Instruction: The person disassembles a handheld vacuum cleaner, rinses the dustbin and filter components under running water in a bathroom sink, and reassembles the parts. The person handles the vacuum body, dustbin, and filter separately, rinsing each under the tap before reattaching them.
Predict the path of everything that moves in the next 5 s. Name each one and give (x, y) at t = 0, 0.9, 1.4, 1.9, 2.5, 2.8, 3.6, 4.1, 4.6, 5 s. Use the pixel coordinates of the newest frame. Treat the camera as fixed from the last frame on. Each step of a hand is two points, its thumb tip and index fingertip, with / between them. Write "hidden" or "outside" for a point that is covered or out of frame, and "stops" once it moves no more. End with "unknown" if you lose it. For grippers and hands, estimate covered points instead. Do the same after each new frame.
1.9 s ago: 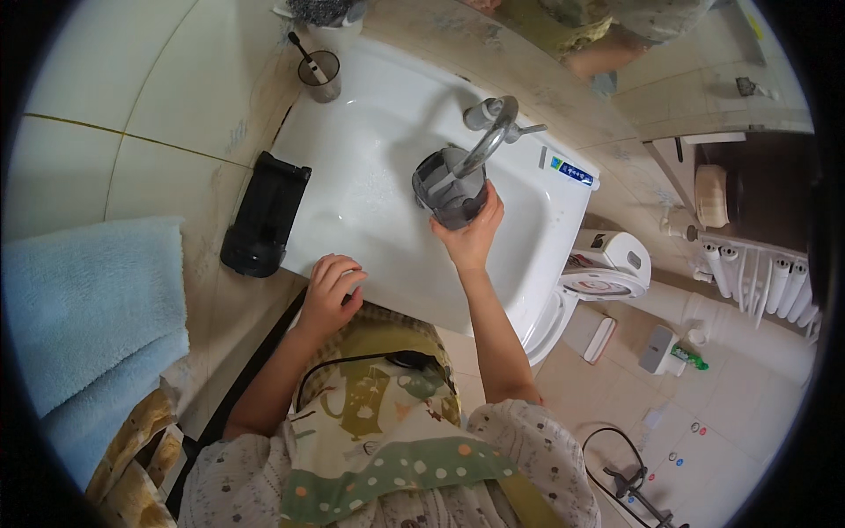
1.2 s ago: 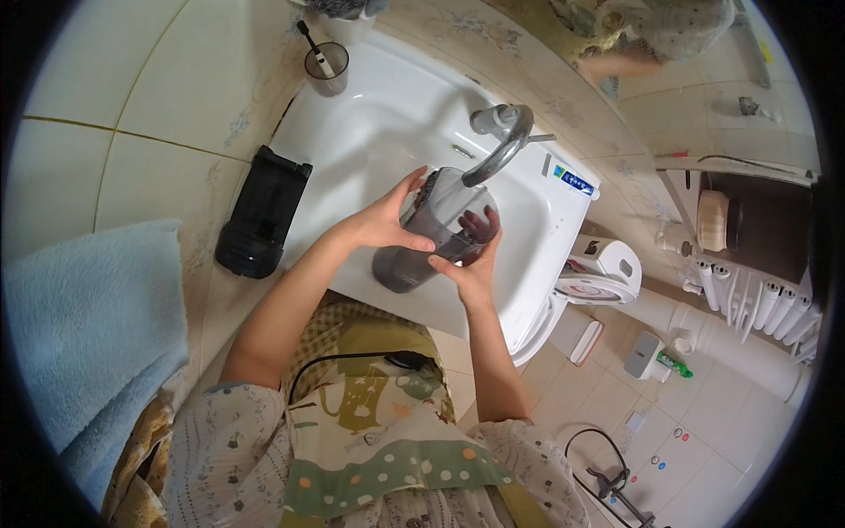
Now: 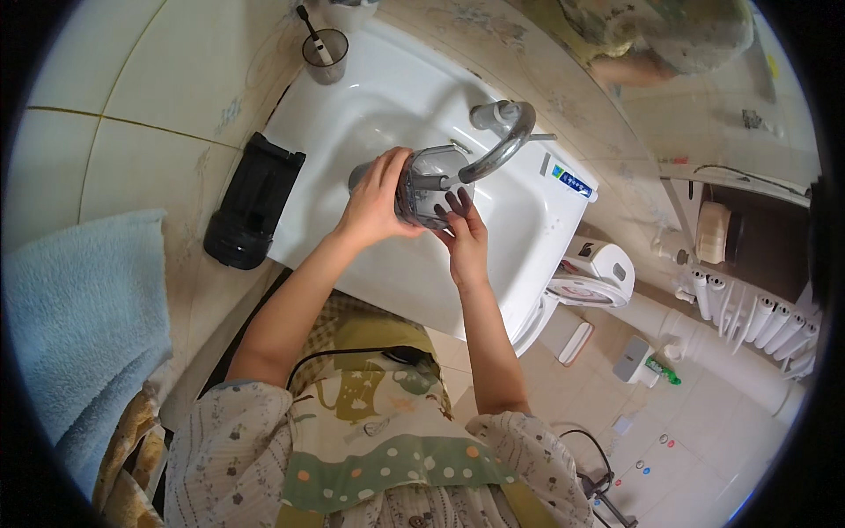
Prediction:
translucent gray dustbin tank: (420, 186) (421, 196) (403, 193) (397, 183) (442, 186) (458, 246) (482, 273) (439, 197) (453, 190) (449, 182)
left hand: (419, 226)/(407, 150) (426, 236)/(395, 168) (403, 226)/(414, 153) (413, 227)/(399, 164) (457, 220)/(404, 172) (466, 226)/(428, 216) (464, 236)/(467, 241) (446, 232)/(403, 178) (459, 226)/(414, 174) (455, 223)/(404, 176)
right hand: (451, 214)/(459, 191) (443, 227)/(448, 206) (450, 202)/(436, 184) (449, 198)/(438, 187) (479, 190)/(468, 171) (472, 208)/(472, 205) (485, 245)/(490, 217) (448, 246)/(467, 185) (470, 227)/(479, 177) (460, 224)/(476, 176)

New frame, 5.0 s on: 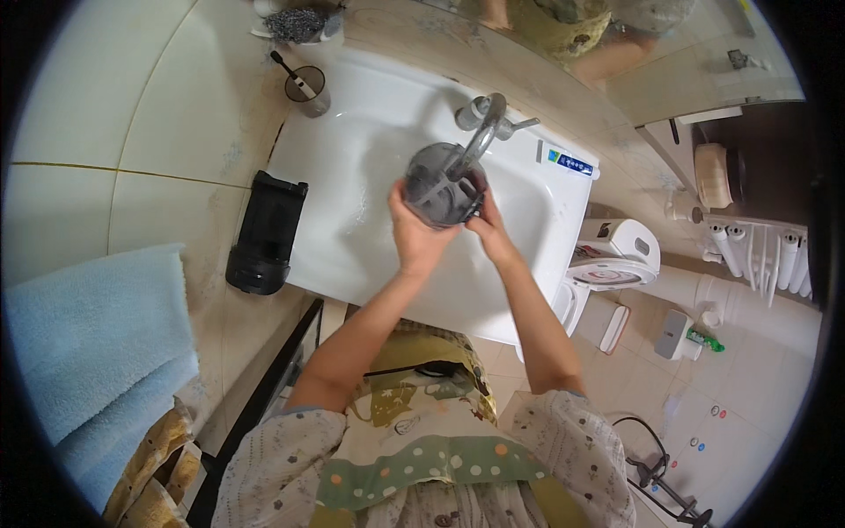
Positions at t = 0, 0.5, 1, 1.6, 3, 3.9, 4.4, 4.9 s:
translucent gray dustbin tank: (444, 186) (436, 205) (449, 203) (467, 253) (474, 258) (464, 218) (465, 219) (455, 215)
left hand: (457, 225)/(400, 189) (458, 237)/(398, 204) (464, 238)/(409, 200) (443, 220)/(447, 238) (431, 236)/(453, 242) (438, 206)/(432, 214) (425, 200)/(423, 198) (422, 201)/(419, 197)
right hand: (462, 224)/(470, 176) (459, 236)/(468, 186) (467, 240)/(478, 190) (469, 223)/(469, 208) (456, 292)/(486, 226) (461, 246)/(476, 184) (461, 246)/(469, 186) (457, 245)/(470, 180)

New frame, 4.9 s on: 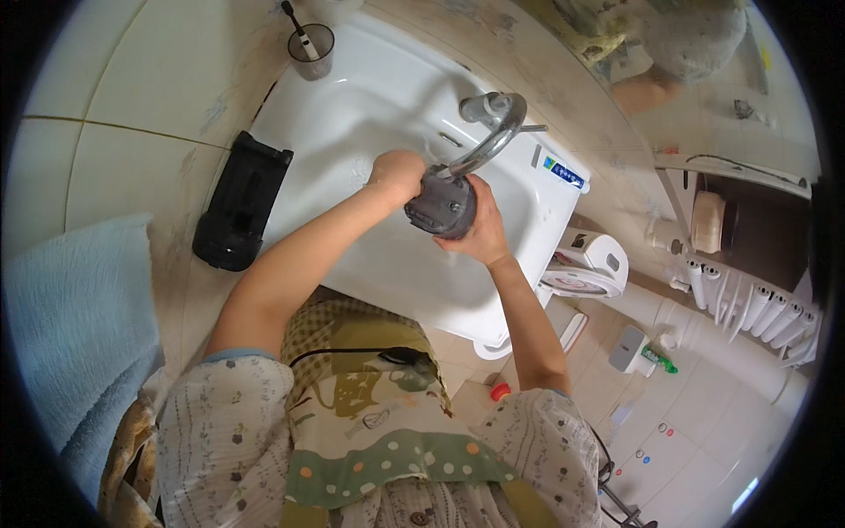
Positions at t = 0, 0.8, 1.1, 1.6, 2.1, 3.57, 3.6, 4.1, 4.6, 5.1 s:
translucent gray dustbin tank: (444, 205) (469, 216) (473, 224) (444, 196) (443, 193) (464, 300) (464, 303) (527, 326) (513, 352) (401, 447)
black filter insert with lid: (242, 202) (242, 202) (242, 202) (242, 202) (242, 202) (246, 200) (247, 201) (408, 318) (426, 387) (377, 430)
left hand: (410, 184)/(407, 179) (412, 183)/(410, 190) (423, 190)/(427, 199) (446, 245)/(446, 238) (422, 233)/(405, 152) (258, 238)/(202, 228) (256, 239)/(200, 228) (315, 308)/(342, 294) (353, 366)/(390, 364) (336, 423)/(377, 405)
right hand: (441, 236)/(467, 173) (462, 236)/(516, 195) (498, 247)/(510, 225) (463, 212)/(466, 193) (475, 178)/(459, 168) (501, 275)/(461, 255) (500, 281)/(463, 255) (510, 314)/(523, 268) (498, 320)/(482, 315) (433, 374)/(400, 375)

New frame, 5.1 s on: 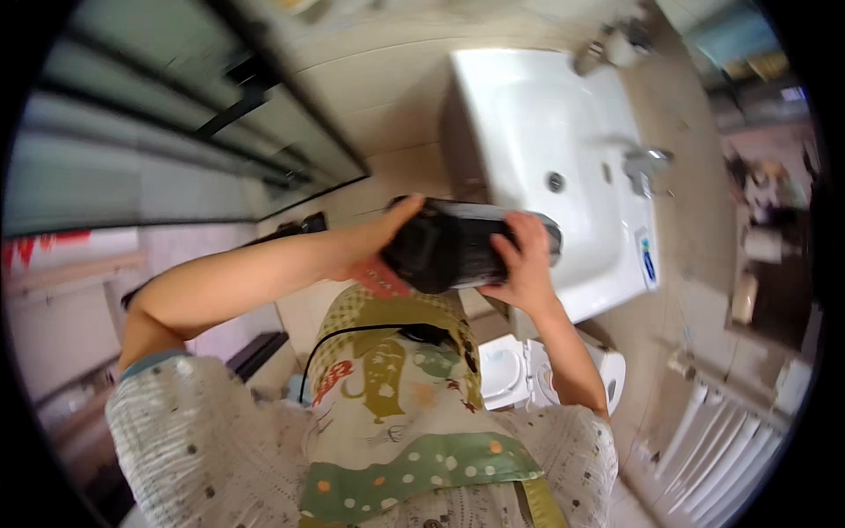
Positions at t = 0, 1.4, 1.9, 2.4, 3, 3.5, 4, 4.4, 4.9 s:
translucent gray dustbin tank: (491, 244) (289, 345) (293, 321) (294, 326) (284, 318) (284, 318) (284, 318) (284, 318) hidden
black filter insert with lid: (438, 246) (284, 368) (294, 339) (289, 346) (279, 334) (279, 334) (279, 334) (279, 334) hidden
dark brush head cover with yellow valve: hidden (311, 236) (311, 236) (311, 236) (311, 236) (312, 238) (313, 251) (360, 259) (437, 205)
left hand: (421, 194)/(430, 253) (288, 380)/(288, 362) (297, 349)/(292, 345) (287, 352)/(289, 351) (304, 250)/(303, 250) (301, 244)/(299, 247) (310, 260)/(312, 265) (335, 268)/(339, 275) (390, 156)/(438, 158)
right hand: (488, 285)/(493, 234) (331, 362)/(293, 336) (307, 346)/(304, 329) (323, 335)/(320, 327) (357, 303)/(354, 296) (373, 302)/(371, 296) (373, 308)/(370, 302) (396, 324)/(393, 314) (507, 297)/(511, 284)

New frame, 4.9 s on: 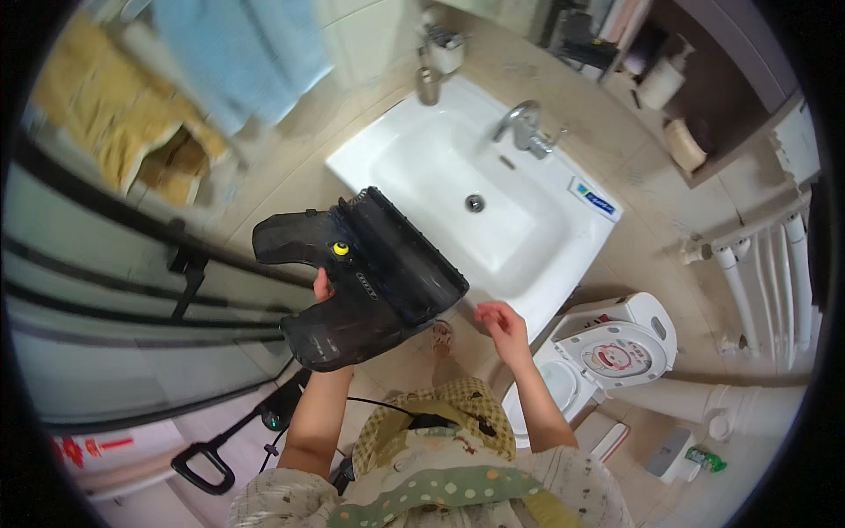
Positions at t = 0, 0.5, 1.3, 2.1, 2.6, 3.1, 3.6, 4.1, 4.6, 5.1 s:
dark brush head cover with yellow valve: (366, 281) (477, 164) (469, 152) (482, 195) (472, 163) (461, 155) (478, 180) (482, 177) (482, 167) (459, 156)
left hand: (321, 268)/(354, 249) (452, 159)/(478, 171) (459, 156)/(478, 173) (470, 194)/(479, 206) (467, 170)/(469, 172) (453, 159)/(460, 161) (463, 191)/(473, 202) (466, 193)/(472, 200) (469, 184)/(473, 181) (449, 171)/(453, 165)
right hand: (486, 317)/(481, 305) (539, 172)/(544, 172) (477, 189)/(485, 189) (482, 183)/(487, 192) (479, 185)/(481, 192) (482, 207)/(476, 205) (465, 180)/(464, 179) (462, 179)/(462, 180) (473, 187)/(474, 192) (476, 203)/(480, 208)

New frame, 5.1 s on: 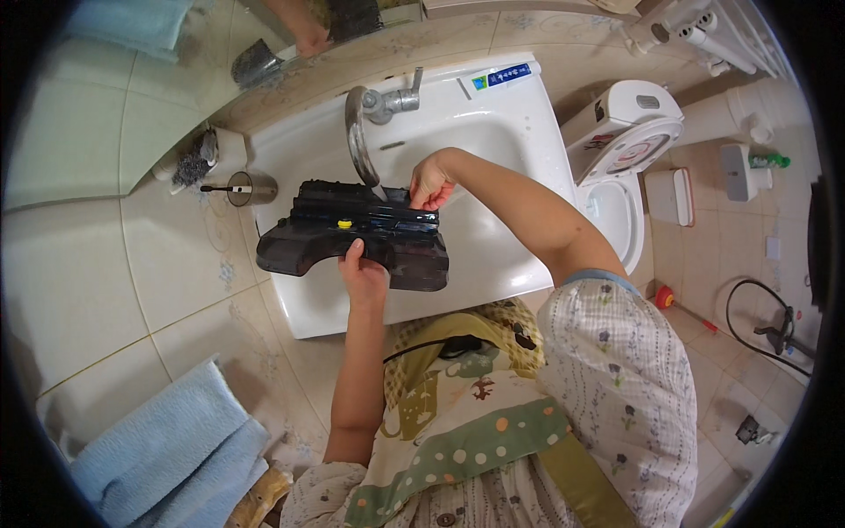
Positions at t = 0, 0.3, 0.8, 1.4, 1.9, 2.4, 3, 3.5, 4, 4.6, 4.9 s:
dark brush head cover with yellow valve: (354, 236) (342, 242) (341, 257) (379, 249) (385, 245) (347, 236) (392, 260) (388, 259) (346, 245) (336, 242) (331, 251)
left hand: (361, 243)/(354, 222) (342, 249)/(339, 230) (345, 266)/(339, 248) (383, 260)/(376, 238) (389, 251)/(385, 233) (352, 240)/(351, 221) (371, 255)/(394, 236) (367, 258)/(390, 240) (335, 254)/(344, 233) (325, 251)/(334, 225) (324, 258)/(333, 233)
right hand: (410, 213)/(417, 210) (416, 217)/(424, 213) (382, 200)/(392, 199) (356, 209)/(357, 216) (359, 199)/(360, 207) (418, 208)/(423, 216) (384, 202)/(392, 193) (389, 205)/(393, 193) (387, 217)/(400, 211) (392, 206)/(388, 196) (402, 201)/(386, 191)

